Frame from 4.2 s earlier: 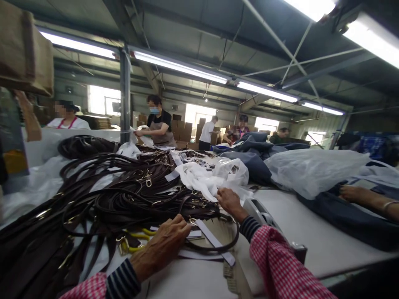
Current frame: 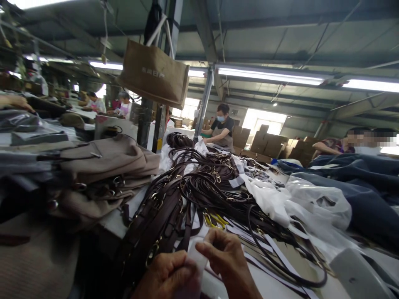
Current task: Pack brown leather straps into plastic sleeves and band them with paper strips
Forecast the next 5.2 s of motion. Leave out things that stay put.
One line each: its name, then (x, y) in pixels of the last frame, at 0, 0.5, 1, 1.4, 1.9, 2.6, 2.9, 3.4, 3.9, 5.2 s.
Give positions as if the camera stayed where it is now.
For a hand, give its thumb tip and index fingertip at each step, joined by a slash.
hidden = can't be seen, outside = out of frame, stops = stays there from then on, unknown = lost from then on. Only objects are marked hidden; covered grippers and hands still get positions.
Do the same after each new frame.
translucent plastic sleeve: (196, 267) (159, 237) (159, 234) (190, 227) (206, 243) (171, 275) (174, 281) (175, 279) (174, 278) (174, 260)
brown leather strap: hidden hidden hidden (215, 135) (225, 161) (219, 184) (206, 188) (208, 190) (211, 195) (204, 220)
left hand: (195, 261)/(192, 281) (164, 211)/(166, 218) (162, 209)/(162, 210) (201, 197)/(199, 206) (215, 227)/(209, 239) (174, 263)/(173, 276) (176, 273)/(169, 295) (176, 272)/(170, 293) (178, 269)/(172, 290) (179, 234)/(175, 258)
right hand: (201, 236)/(210, 250) (192, 202)/(191, 199) (223, 198)/(227, 200) (231, 146)/(235, 151) (228, 143)/(230, 155) (221, 167)/(225, 174) (207, 169)/(212, 178) (210, 173)/(213, 180) (213, 175)/(215, 182) (205, 229)/(194, 219)

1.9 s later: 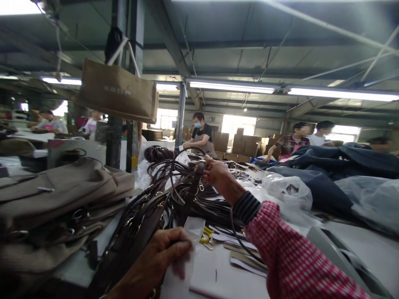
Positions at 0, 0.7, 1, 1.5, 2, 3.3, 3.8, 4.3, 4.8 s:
translucent plastic sleeve: (185, 262) outside outside outside outside (146, 294) outside outside outside
brown leather strap: (198, 170) (189, 196) (175, 204) (178, 205) (182, 210) (175, 238) (177, 239) (177, 237) (184, 231)
left hand: (193, 241)/(189, 256) (150, 297)/outside outside outside outside (150, 261)/(148, 290) (161, 269)/(165, 296) (164, 254)/(170, 275) (172, 243)/(181, 258)
right hand: (198, 153)/(202, 164) (188, 179)/(195, 185) (172, 185)/(180, 191) (177, 187)/(183, 193) (180, 189)/(186, 195) (174, 248)/(166, 239) (171, 243)/(172, 234) (184, 214)/(176, 230) (179, 236)/(177, 227)

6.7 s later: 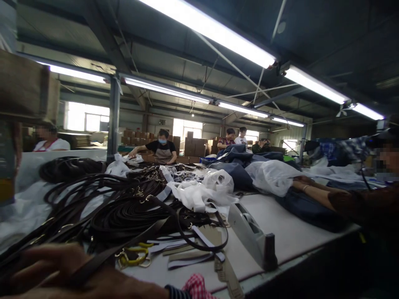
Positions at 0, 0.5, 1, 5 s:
translucent plastic sleeve: hidden outside outside (160, 248)
brown leather strap: hidden (38, 294) (26, 271) (82, 281)

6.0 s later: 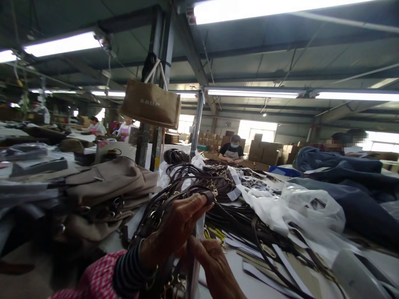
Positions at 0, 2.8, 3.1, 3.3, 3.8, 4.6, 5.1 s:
translucent plastic sleeve: (196, 257) (187, 260) (183, 211) (179, 202) (196, 235) (190, 198) (199, 208)
brown leather strap: (197, 237) (186, 256) (183, 211) (179, 202) (194, 236) (190, 198) (199, 208)
left hand: (209, 206)/(216, 201) (179, 222)/(170, 248) unknown
right hand: (194, 235)/(183, 268) (189, 218)/(187, 219) (179, 220)/(177, 211) (173, 228)/(162, 239) (205, 228)/(204, 215) (190, 215)/(185, 215) (204, 246)/(193, 254)

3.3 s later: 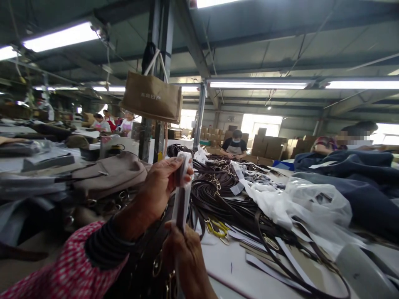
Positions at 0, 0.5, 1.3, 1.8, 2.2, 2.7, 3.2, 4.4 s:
translucent plastic sleeve: (182, 195) (200, 227) (194, 191) (202, 201) (227, 244) (237, 263) (233, 262) (225, 244)
brown leather strap: (182, 195) (198, 228) (194, 191) (202, 201) (227, 245) (237, 266) (233, 266) (225, 246)
left hand: (185, 160)/(192, 164) (190, 236)/(182, 235) (194, 170)/(199, 175) (207, 196)/(204, 197) (217, 261)/(209, 250) (225, 271)/(226, 272) (229, 275)/(245, 269) (222, 261)/(224, 264)
right hand: (177, 221)/(166, 231) (209, 221)/(207, 208) (193, 208)/(189, 208) (208, 238)/(197, 245) (254, 249)/(248, 236) (251, 270)/(234, 259) (239, 269)/(231, 264) (232, 260)/(230, 260)

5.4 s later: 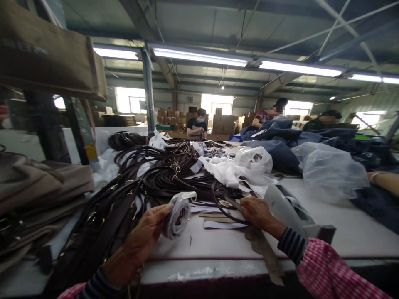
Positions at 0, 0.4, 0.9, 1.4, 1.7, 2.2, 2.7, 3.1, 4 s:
translucent plastic sleeve: (178, 215) (175, 215) (178, 213) (178, 213) (178, 214) (187, 222) (185, 224) (186, 230) hidden
brown leather strap: (178, 218) (175, 217) (178, 216) (175, 219) (175, 220) (187, 224) (184, 229) (186, 234) hidden
brown paper strip: (236, 203) (235, 209) (192, 227) (188, 226) (196, 234) (191, 237) (188, 234) (189, 234) (184, 234)
left hand: (178, 205)/(181, 211) (169, 209)/(175, 209) (174, 209)/(178, 209) (175, 209)/(177, 215) (177, 211)/(179, 223) (185, 232)/(186, 241) (183, 236)/(189, 242) (182, 234)/(184, 219) (187, 240)/(191, 234)
right hand: (244, 205)/(243, 209) (236, 203)/(237, 209) (193, 232)/(204, 245) (183, 226)/(187, 236) (187, 221)/(181, 219) (189, 238)/(187, 246) (192, 239)/(189, 244) (194, 238)/(188, 244) (193, 234)/(188, 239)

